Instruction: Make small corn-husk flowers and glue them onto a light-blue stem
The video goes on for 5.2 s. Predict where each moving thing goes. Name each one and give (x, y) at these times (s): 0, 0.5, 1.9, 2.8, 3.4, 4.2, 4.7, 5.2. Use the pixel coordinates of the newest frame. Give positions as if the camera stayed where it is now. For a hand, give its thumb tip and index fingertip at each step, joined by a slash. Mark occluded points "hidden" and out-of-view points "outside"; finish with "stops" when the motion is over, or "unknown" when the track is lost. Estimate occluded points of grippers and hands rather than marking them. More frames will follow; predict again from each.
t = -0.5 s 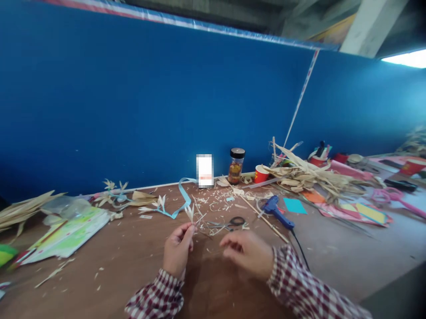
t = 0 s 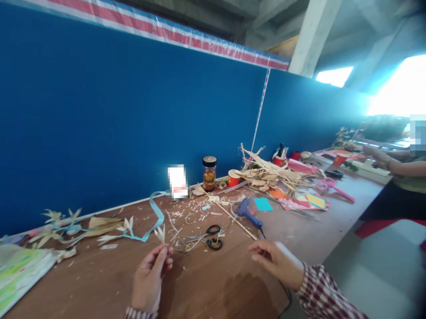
small corn-husk flower on a thin stalk: (162, 238) (164, 238) (166, 238) (128, 262) (135, 255) stops
blue hot glue gun: (245, 211) (244, 208) (258, 192) (219, 213) (212, 225) (211, 225) (219, 211) (222, 208)
left hand: (169, 249)/(167, 245) (170, 251)/(167, 247) (170, 250)/(168, 247) (120, 278)/(120, 275) (177, 238)/(182, 230) (185, 247)/(192, 245) (173, 275)/(178, 276) (171, 253)/(172, 256)
right hand: (254, 255)/(248, 252) (254, 220)/(252, 216) (268, 205)/(261, 204) (218, 222)/(219, 232) (214, 239)/(211, 231) (213, 239)/(210, 228) (219, 222)/(219, 231) (222, 219)/(221, 228)

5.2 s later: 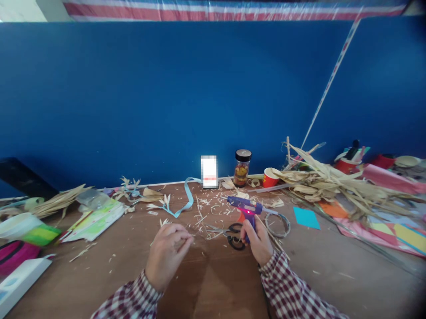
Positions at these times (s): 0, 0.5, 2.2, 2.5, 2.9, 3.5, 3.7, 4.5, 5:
left hand: (191, 236)/(192, 239) (207, 194)/(209, 195) (240, 216)/(242, 217) (237, 215)/(236, 217) (208, 213)/(210, 216) (245, 221)/(242, 217) (246, 223)/(241, 217) (163, 193)/(163, 198) (192, 199)/(191, 203)
right hand: (246, 221)/(244, 229) (253, 216)/(249, 224) unknown

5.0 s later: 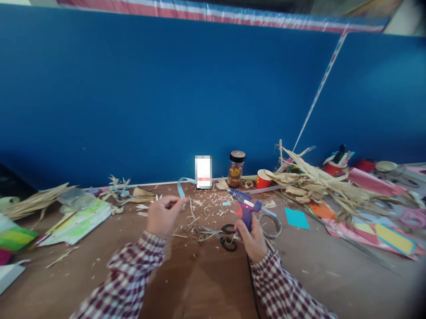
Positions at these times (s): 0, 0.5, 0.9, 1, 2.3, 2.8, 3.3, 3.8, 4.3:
blue hot glue gun: (247, 206) (247, 206) (243, 207) (242, 207) (243, 206) (241, 207) (236, 210) (217, 212) (210, 211)
left hand: (185, 200)/(184, 204) (219, 213)/(221, 212) (231, 209)/(232, 211) (231, 209)/(232, 210) (190, 195)/(192, 193) (191, 196)/(192, 191) (232, 242)/(228, 224) (221, 238)/(223, 229) (214, 234)/(217, 226)
right hand: (238, 221)/(239, 219) (243, 218)/(241, 223) (238, 222)/(236, 219) (238, 222)/(236, 219) (237, 222)/(236, 222) (242, 219)/(236, 222) (240, 220)/(234, 220) (234, 227)/(230, 236) (250, 211)/(251, 212)

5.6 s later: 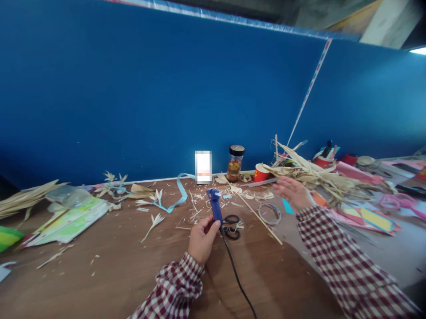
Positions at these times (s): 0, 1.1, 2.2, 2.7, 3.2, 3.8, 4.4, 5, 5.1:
blue hot glue gun: (215, 201) (208, 199) (202, 198) (201, 198) (201, 199) (202, 199) (202, 198) (203, 199) (206, 199)
left hand: (219, 222)/(221, 216) (215, 219)/(215, 211) (211, 217)/(210, 211) (209, 216)/(207, 210) (209, 216)/(207, 211) (210, 218)/(209, 211) (212, 218)/(210, 212) (212, 219)/(211, 211) (214, 220)/(213, 212)
right hand: (279, 184)/(281, 181) (288, 188)/(286, 193) (263, 193)/(266, 195) (290, 168)/(287, 170) unknown

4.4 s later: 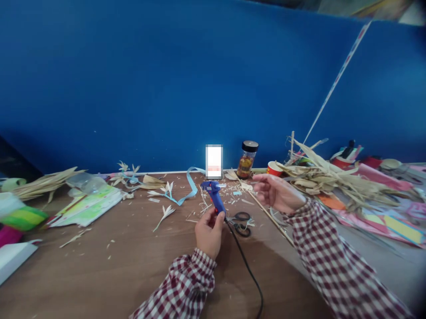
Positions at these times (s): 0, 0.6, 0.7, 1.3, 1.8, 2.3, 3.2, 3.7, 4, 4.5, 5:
blue hot glue gun: (214, 193) (215, 194) (218, 194) (230, 194) (241, 189) (239, 191) (291, 175) (294, 175) (283, 177) (274, 178) (242, 195)
left hand: (224, 214)/(221, 207) (224, 214)/(222, 207) (226, 216)/(225, 207) (233, 221)/(236, 213) (224, 212)/(219, 197) (220, 209)/(222, 212) (164, 167)/(160, 169) unknown
right hand: (258, 181)/(248, 184) (236, 206)/(234, 194) (229, 215)/(227, 200) (227, 213)/(221, 207) (242, 205)/(234, 208) (238, 207)/(229, 205) (279, 186)/(272, 189) (281, 186)/(273, 188) (272, 189)/(267, 191) (263, 194)/(260, 195) (241, 210)/(241, 199)

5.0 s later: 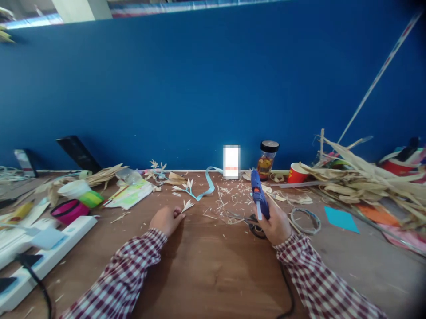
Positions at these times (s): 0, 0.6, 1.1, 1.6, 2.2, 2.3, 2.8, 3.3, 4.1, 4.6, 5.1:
small corn-husk flower on a thin stalk: (185, 208) (209, 194) (200, 194) (206, 198) (204, 197) (203, 197) (208, 196) (205, 197) (207, 196) stops
blue hot glue gun: (258, 194) (256, 193) (257, 194) (246, 202) (238, 208) (237, 210) (239, 205) (240, 204) (238, 206) stops
left hand: (184, 214)/(182, 219) (212, 206)/(212, 203) (201, 204)/(201, 202) (207, 207)/(206, 205) (206, 207)/(206, 204) (206, 207)/(206, 205) (208, 207)/(208, 204) (208, 207)/(207, 207) (208, 207)/(208, 207) stops
right hand: (256, 209)/(258, 199) (255, 208)/(255, 200) (256, 208)/(256, 201) (247, 218)/(244, 213) (247, 221)/(243, 222) (248, 220)/(243, 226) (248, 222)/(241, 216) (248, 219)/(240, 215) (245, 220)/(239, 224) stops

